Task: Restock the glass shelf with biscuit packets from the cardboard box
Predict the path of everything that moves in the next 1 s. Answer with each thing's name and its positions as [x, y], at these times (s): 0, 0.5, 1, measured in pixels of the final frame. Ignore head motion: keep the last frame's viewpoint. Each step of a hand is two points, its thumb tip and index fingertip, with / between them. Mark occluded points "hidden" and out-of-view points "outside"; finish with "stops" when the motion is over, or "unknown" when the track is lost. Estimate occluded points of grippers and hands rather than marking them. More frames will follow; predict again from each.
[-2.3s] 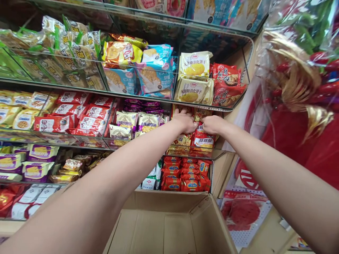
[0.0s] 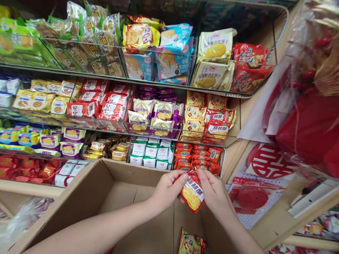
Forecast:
red walnut biscuit packet: [193, 191] [194, 196] [205, 177]
left hand: [191, 175]/[193, 179] [189, 170]/[186, 187] [193, 158]/[195, 172]
right hand: [197, 171]/[195, 182] [199, 179]/[199, 185] [216, 167]/[211, 169]

